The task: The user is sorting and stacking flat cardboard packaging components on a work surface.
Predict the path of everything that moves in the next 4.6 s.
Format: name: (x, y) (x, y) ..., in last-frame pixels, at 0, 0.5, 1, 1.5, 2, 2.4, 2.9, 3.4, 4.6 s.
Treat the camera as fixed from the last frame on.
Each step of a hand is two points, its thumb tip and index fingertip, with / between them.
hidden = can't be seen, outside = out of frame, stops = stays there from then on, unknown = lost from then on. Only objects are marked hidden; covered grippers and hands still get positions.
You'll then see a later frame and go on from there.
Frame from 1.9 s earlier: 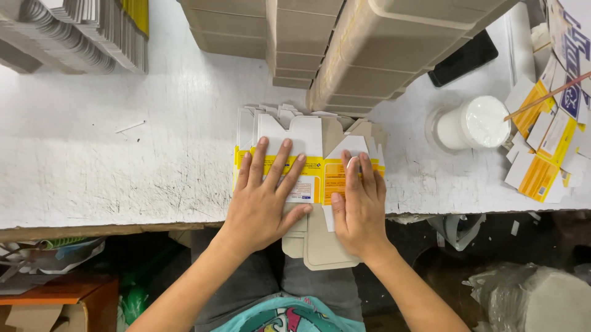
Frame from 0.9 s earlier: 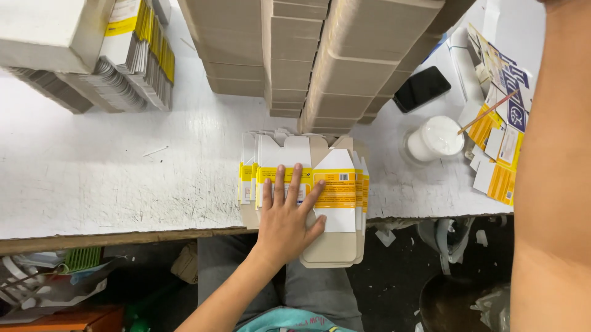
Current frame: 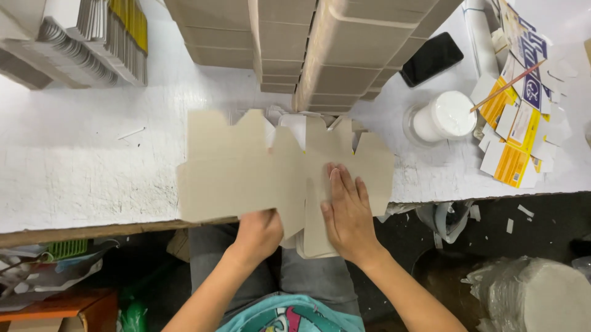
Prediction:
yellow and white carton blank: (294, 177) (310, 178) (312, 176) (312, 177) (309, 177) (304, 174) (303, 181) (303, 187) hidden
left hand: (294, 209)/(296, 187) (299, 201)/(285, 149) (297, 196)/(289, 152) (298, 194)/(289, 151) (296, 195)/(289, 153) (296, 195)/(288, 153) (323, 203)/(317, 163) (321, 204)/(316, 164) (286, 202)/(282, 151)
right hand: (326, 205)/(338, 169) (329, 198)/(343, 157) (330, 179)/(317, 156) (336, 204)/(321, 181) (396, 189)/(394, 146) (328, 188)/(339, 153) (334, 186)/(354, 141) outside (322, 212)/(334, 175)

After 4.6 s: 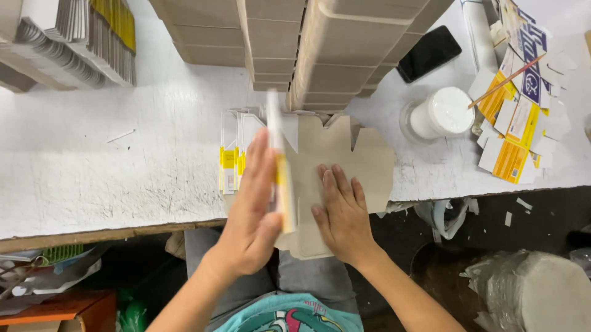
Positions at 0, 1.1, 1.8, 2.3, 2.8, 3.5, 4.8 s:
yellow and white carton blank: (314, 180) (313, 179) (314, 181) (307, 180) (308, 179) (303, 178) (297, 187)
left hand: (280, 202)/(274, 149) (286, 185)/(277, 147) (301, 202)/(276, 147) (298, 198)/(280, 149) (300, 197)/(282, 148) (299, 196)/(282, 149) (318, 212)/(312, 168)
right hand: (318, 209)/(330, 171) (429, 130)/(447, 105) (468, 147)/(467, 129) (323, 178)/(314, 160) (324, 171)/(313, 158) (373, 181)/(377, 143) unknown

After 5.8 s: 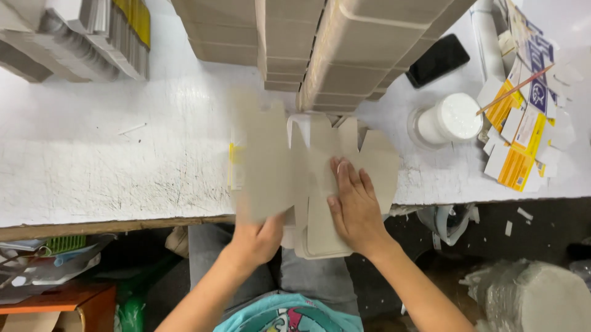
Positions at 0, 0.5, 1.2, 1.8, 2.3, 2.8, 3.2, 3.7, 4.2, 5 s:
left hand: (300, 204)/(301, 175) (306, 198)/(291, 143) (306, 195)/(292, 145) (307, 195)/(292, 145) (309, 195)/(294, 145) (302, 192)/(281, 144) (308, 195)/(295, 149) (325, 208)/(327, 167) (323, 209)/(325, 168) (293, 214)/(298, 192)
right hand: (333, 198)/(345, 161) (338, 183)/(327, 162) (339, 197)/(322, 183) (374, 190)/(386, 150) (334, 186)/(346, 152) (334, 189)/(350, 156) (327, 186)/(346, 151) (429, 103)/(513, 30) outside (335, 198)/(344, 162)

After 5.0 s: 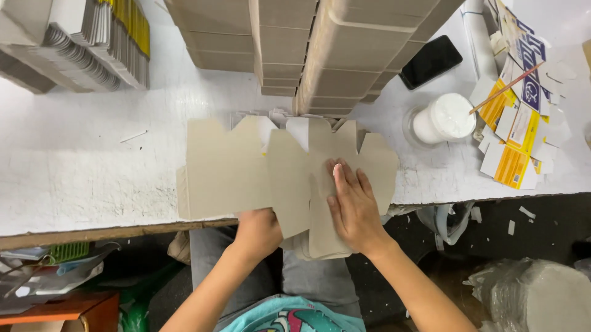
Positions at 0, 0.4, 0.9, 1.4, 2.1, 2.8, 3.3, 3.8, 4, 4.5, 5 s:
yellow and white carton blank: (295, 183) (311, 183) (315, 180) (316, 178) (309, 176) (306, 184) (306, 184) hidden hidden hidden hidden
yellow and white carton blank: hidden hidden hidden hidden hidden hidden hidden (297, 193) (295, 186) (315, 183) (313, 184)
left hand: (292, 215)/(296, 194) (305, 205)/(293, 151) (303, 198)/(296, 152) (304, 196)/(296, 153) (302, 195)/(295, 152) (322, 209)/(317, 164) (323, 212)/(319, 168) (313, 209)/(308, 170) (307, 211)/(306, 185) (300, 197)/(298, 150) (289, 191)/(290, 155)
right hand: (332, 198)/(339, 162) (336, 194)/(359, 147) (340, 178)/(321, 167) (343, 207)/(322, 195) (334, 185)/(343, 150) (370, 145)/(404, 83) unknown

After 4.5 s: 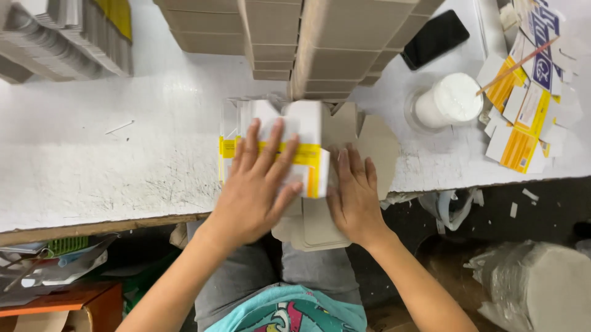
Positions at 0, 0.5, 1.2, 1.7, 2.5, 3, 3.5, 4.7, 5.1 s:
left hand: (299, 186)/(297, 136) (288, 179)/(289, 141) (305, 191)/(286, 140) (303, 189)/(284, 141) (301, 188)/(290, 142) (301, 187)/(290, 141) (302, 187)/(291, 142) (325, 194)/(319, 148) (325, 191)/(318, 145)
right hand: (332, 190)/(346, 151) (343, 186)/(366, 145) (445, 127)/(468, 112) (455, 134)/(476, 113) (332, 166)/(322, 153) (337, 184)/(321, 170) (397, 176)/(397, 136) unknown

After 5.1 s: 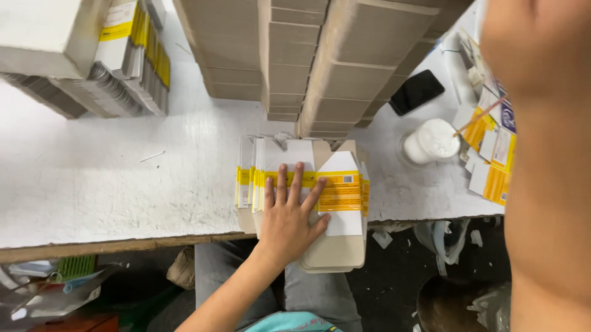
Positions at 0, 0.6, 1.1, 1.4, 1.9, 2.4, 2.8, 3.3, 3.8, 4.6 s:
yellow and white carton blank: hidden (300, 201) (317, 200) (317, 198) (314, 194) (317, 198) (312, 195) (319, 197) (315, 196) (298, 195)
left hand: (327, 216)/(322, 176) (311, 225)/(308, 196) (310, 215)/(293, 166) (304, 215)/(288, 168) (302, 211)/(297, 173) (301, 211)/(298, 174) (302, 212)/(297, 174) (300, 214)/(291, 172) (258, 208)/(249, 171) (249, 207)/(236, 184)
right hand: (482, 166)/(479, 119) (332, 221)/(337, 187) (336, 216)/(351, 177) (342, 202)/(337, 174) (338, 189)/(323, 179) (385, 213)/(379, 188) (360, 207)/(366, 172) (371, 181)/(403, 130) (330, 190)/(354, 153) (328, 194)/(339, 167)

